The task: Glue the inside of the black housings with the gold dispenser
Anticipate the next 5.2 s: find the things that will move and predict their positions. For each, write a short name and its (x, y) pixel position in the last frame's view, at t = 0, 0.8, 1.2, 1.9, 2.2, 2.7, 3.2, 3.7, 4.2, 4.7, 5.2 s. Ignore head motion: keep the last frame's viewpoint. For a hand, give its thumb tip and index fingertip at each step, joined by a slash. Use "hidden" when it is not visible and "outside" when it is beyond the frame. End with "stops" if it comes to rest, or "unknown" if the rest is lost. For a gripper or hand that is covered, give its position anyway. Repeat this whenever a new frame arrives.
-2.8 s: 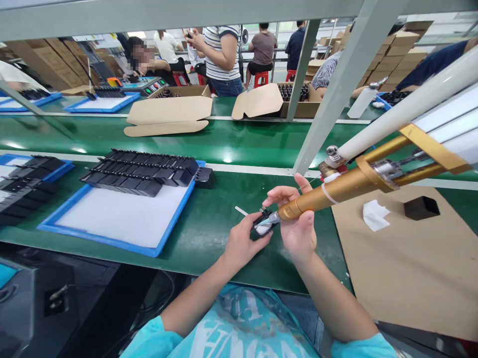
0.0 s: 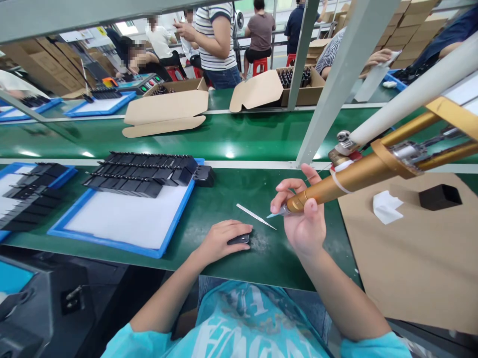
gold glue dispenser: (369, 170) (367, 170) (367, 169) (367, 168) (366, 166) (366, 168) (367, 167) (368, 167) (361, 172) (341, 181) (361, 172)
black plastic housing: (240, 239) (240, 240) (242, 240) (241, 238) (238, 238) (242, 239) (242, 237) (231, 227) (213, 236) (158, 192) (164, 186)
left hand: (248, 247)/(253, 230) (248, 249)/(253, 234) (250, 240)/(259, 236) (247, 245)/(254, 224) (247, 241)/(250, 235) (248, 241)/(256, 233) (250, 246)/(253, 221) (221, 210)/(235, 198) (197, 225)/(208, 198) (165, 196)/(143, 176) (177, 185)/(162, 168)
right hand: (309, 198)/(304, 170) (308, 197)/(301, 172) (307, 196)/(302, 171) (308, 195)/(307, 169) (308, 195)/(306, 169) (307, 196)/(304, 172) (308, 194)/(304, 171) (311, 193)/(319, 178) (311, 192)/(311, 181) stops

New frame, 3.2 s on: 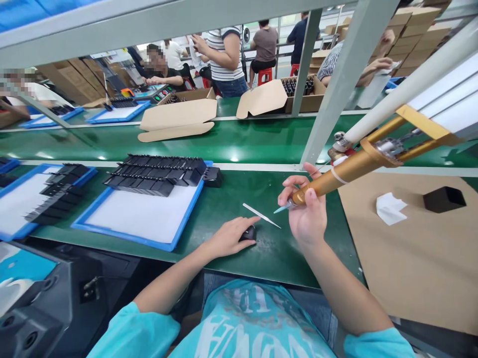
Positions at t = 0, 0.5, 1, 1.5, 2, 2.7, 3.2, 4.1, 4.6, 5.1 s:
gold glue dispenser: (360, 164) (361, 164) (355, 169) (339, 177) (355, 169) (360, 165) (363, 163) (361, 173) stops
black plastic housing: (248, 234) (238, 223) (222, 230) (171, 191) (176, 185) hidden hidden hidden hidden hidden
black plastic housing: (212, 179) (212, 179) (212, 179) (212, 179) (212, 179) (239, 223) (252, 233) (257, 225) (257, 225) (268, 223)
left hand: (255, 242)/(259, 219) (229, 207)/(241, 197) (208, 218)/(217, 196) (177, 195)/(159, 176) (188, 185)/(175, 169) (236, 232)/(247, 209) (252, 235)/(251, 212) (262, 232)/(260, 214) (262, 232)/(261, 214) (274, 230)/(270, 214)
right hand: (309, 189)/(305, 169) (312, 188)/(319, 175) (311, 188)/(312, 178) (310, 189)/(309, 177) (311, 189)/(309, 178) (309, 188)/(308, 177) (309, 188)/(307, 177) (316, 202)/(299, 183) (317, 203)/(299, 185) (321, 202)/(300, 177)

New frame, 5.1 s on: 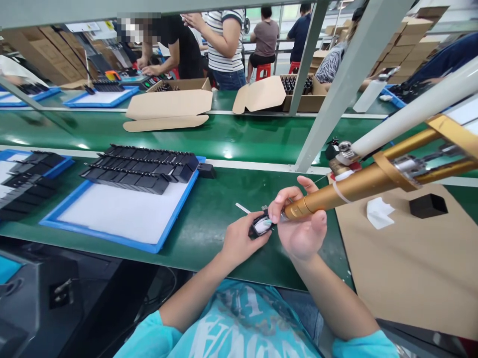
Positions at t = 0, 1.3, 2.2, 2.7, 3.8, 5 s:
black plastic housing: (261, 225) (251, 224) (245, 232) (241, 234) (225, 227) hidden
black plastic housing: hidden (303, 144) (303, 144) (303, 144) (303, 144) (221, 140)
left hand: (267, 232)/(264, 216) (256, 232)/(255, 216) (243, 236)/(256, 216) (248, 234)/(253, 226) (220, 211)/(233, 204) (228, 148)/(215, 133)
right hand: (322, 210)/(301, 182) (323, 205)/(305, 176) (319, 202)/(305, 177) (317, 201)/(303, 177) (315, 198)/(302, 177) (317, 194)/(304, 174)

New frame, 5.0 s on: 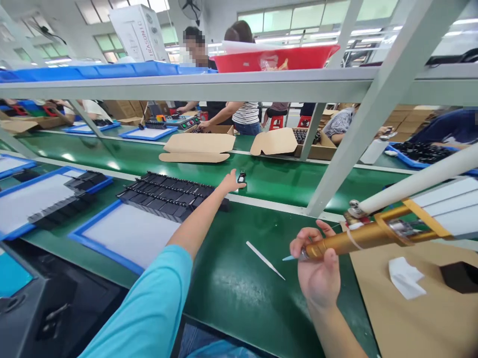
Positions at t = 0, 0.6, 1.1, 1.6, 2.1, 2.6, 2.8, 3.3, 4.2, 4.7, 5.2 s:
gold glue dispenser: (371, 236) (373, 234) (376, 234) (376, 239) (378, 244) (378, 244) (378, 243) (378, 243) (379, 245) (379, 242) (379, 241)
black plastic housing: (241, 179) (250, 223) (247, 284) (248, 284) (265, 272) (267, 272) (267, 271) (270, 268) (280, 272) (263, 278) (263, 279)
left hand: (244, 185)/(235, 171) (242, 227)/(250, 215) (248, 309)/(258, 268) (249, 292)/(248, 275) (268, 282)/(264, 263) (270, 281)/(265, 264) (270, 279)/(266, 262) (269, 276)/(268, 260) (284, 282)/(280, 264) (260, 291)/(261, 275) (268, 279)/(274, 275)
right hand: (331, 247)/(318, 225) (331, 246)/(319, 224) (331, 248)/(319, 226) (337, 257)/(318, 229) (345, 268)/(316, 238) (344, 267)/(316, 239) (344, 268)/(317, 234) (346, 265)/(317, 231) (344, 267)/(316, 234) (342, 265)/(317, 231) (340, 261)/(318, 230)

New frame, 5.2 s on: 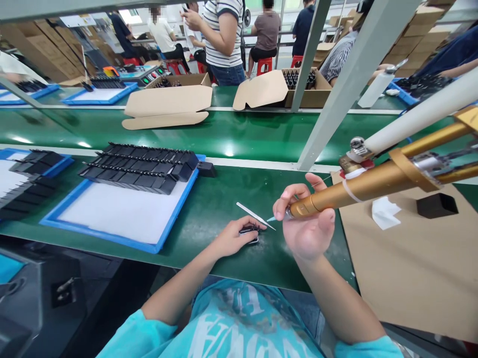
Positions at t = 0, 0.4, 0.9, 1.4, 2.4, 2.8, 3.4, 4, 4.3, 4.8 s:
gold glue dispenser: (382, 179) (384, 178) (381, 178) (381, 179) (375, 177) (358, 183) (371, 176) (378, 173) (377, 172) (380, 175)
black plastic housing: (249, 235) (250, 234) (249, 234) (248, 234) (226, 230) (187, 203) (185, 176) hidden hidden hidden
black plastic housing: (207, 169) (207, 169) (207, 169) (207, 169) (207, 169) (207, 169) (207, 169) (225, 226) (229, 223) (237, 226)
left hand: (258, 232)/(264, 228) (248, 236)/(257, 228) (251, 234)/(261, 223) (256, 233)/(259, 227) (219, 211)/(237, 206) (186, 198)/(181, 184) (206, 178)/(192, 158) (224, 235)/(240, 216) (233, 232)/(235, 207) (239, 234)/(236, 216)
right hand: (331, 208)/(308, 179) (331, 208)/(307, 179) (328, 208)/(306, 180) (327, 207)/(305, 180) (323, 200)/(320, 184) (322, 199)/(314, 184) stops

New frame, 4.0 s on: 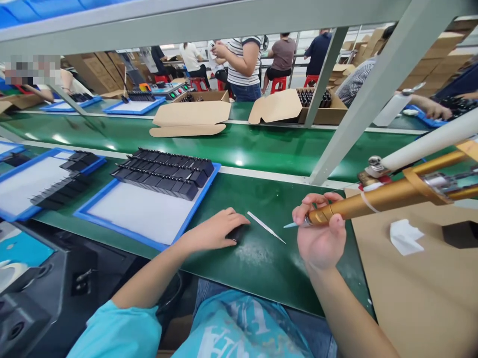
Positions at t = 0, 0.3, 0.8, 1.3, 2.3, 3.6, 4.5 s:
black plastic housing: (237, 234) (240, 231) (248, 235) (263, 236) (266, 233) (269, 234) (281, 236)
left hand: (235, 243)/(252, 225) (244, 241)/(248, 215) (249, 244)/(248, 225) (268, 244)/(265, 229) (272, 240)/(270, 225) (271, 240)/(271, 226) (286, 245)/(283, 227)
right hand: (336, 213)/(327, 197) (337, 214)/(327, 197) (336, 216)/(330, 199) (347, 225)/(317, 199) (350, 225)/(323, 196) (351, 225)/(325, 194) (349, 224)/(329, 189)

